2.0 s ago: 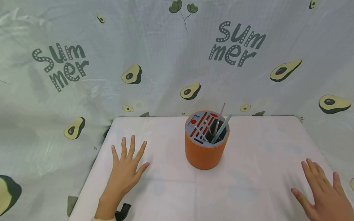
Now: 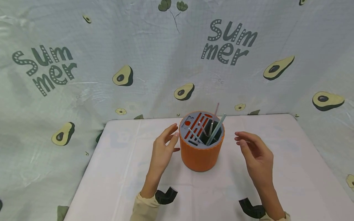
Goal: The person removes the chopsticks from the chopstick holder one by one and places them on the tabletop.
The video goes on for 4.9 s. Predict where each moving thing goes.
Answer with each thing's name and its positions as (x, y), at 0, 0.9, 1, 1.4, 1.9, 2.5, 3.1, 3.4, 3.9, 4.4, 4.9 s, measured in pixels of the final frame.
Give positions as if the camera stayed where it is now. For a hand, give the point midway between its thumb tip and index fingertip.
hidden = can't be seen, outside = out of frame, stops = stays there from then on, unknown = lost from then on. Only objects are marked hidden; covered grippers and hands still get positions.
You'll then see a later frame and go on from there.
light blue chopstick: (217, 129) (217, 129) (217, 129) (219, 128) (222, 127) (226, 124) (238, 120) (249, 113) (263, 113) (251, 128) (253, 145)
right hand: (237, 137) (218, 128) (218, 128) (218, 128) (223, 124) (226, 121) (244, 113) (256, 105) (272, 101) (255, 114) (252, 129)

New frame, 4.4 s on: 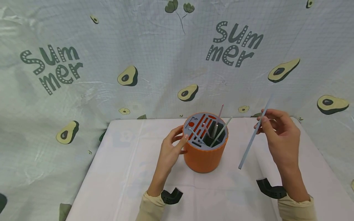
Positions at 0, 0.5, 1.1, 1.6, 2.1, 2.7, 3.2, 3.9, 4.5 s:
light blue chopstick: (257, 130) (260, 146) (269, 167) (271, 177) (271, 178) (268, 177) stops
right hand: (260, 116) (256, 132) (262, 147) (264, 154) (265, 158) (265, 154) (252, 145) (235, 137) (222, 131)

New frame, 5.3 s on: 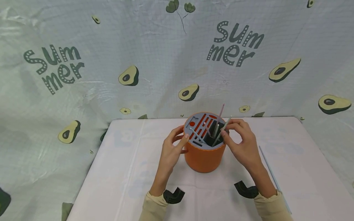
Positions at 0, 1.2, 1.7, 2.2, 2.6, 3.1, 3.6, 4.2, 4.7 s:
pale green chopstick: (222, 130) (237, 127) (264, 122) (271, 123) (266, 130) (269, 147) (266, 166) (263, 174) (262, 178)
right hand: (221, 132) (245, 121) (267, 119) (277, 119) (269, 122) (270, 136) (262, 150) (257, 161) (257, 165)

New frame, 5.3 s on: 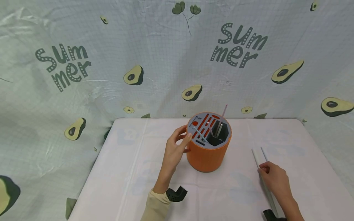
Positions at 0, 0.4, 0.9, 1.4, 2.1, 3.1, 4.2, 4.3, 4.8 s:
pale green chopstick: (220, 131) (220, 131) (220, 131) (220, 131) (220, 131) (220, 130) (225, 128) (226, 127) (237, 124)
right hand: (259, 169) (259, 169) (259, 168) (251, 152) (238, 143) (218, 135) (222, 130) (223, 130) (233, 126)

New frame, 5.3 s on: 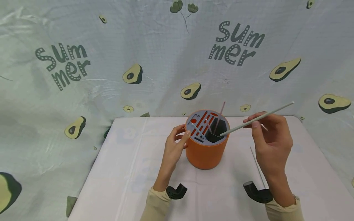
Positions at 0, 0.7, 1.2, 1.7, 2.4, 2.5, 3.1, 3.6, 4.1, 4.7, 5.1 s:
pale green chopstick: (257, 118) (262, 124) (257, 144) (253, 166) (252, 174) (252, 174) (251, 175) (244, 154) stops
right hand: (254, 118) (261, 120) (256, 134) (249, 152) (249, 165) (249, 165) (247, 166) (248, 165) (242, 151) (233, 143) (223, 140)

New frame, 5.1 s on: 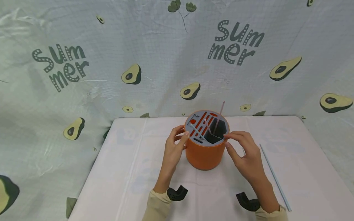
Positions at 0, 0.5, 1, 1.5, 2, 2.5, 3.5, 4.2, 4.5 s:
light blue chopstick: (198, 132) (198, 132) (198, 132) (199, 133) (198, 132) (202, 128) (258, 130) (269, 130) (262, 137)
right hand: (222, 141) (210, 140) (201, 140) (200, 140) (200, 139) (202, 137) (250, 130) (265, 128) (260, 135)

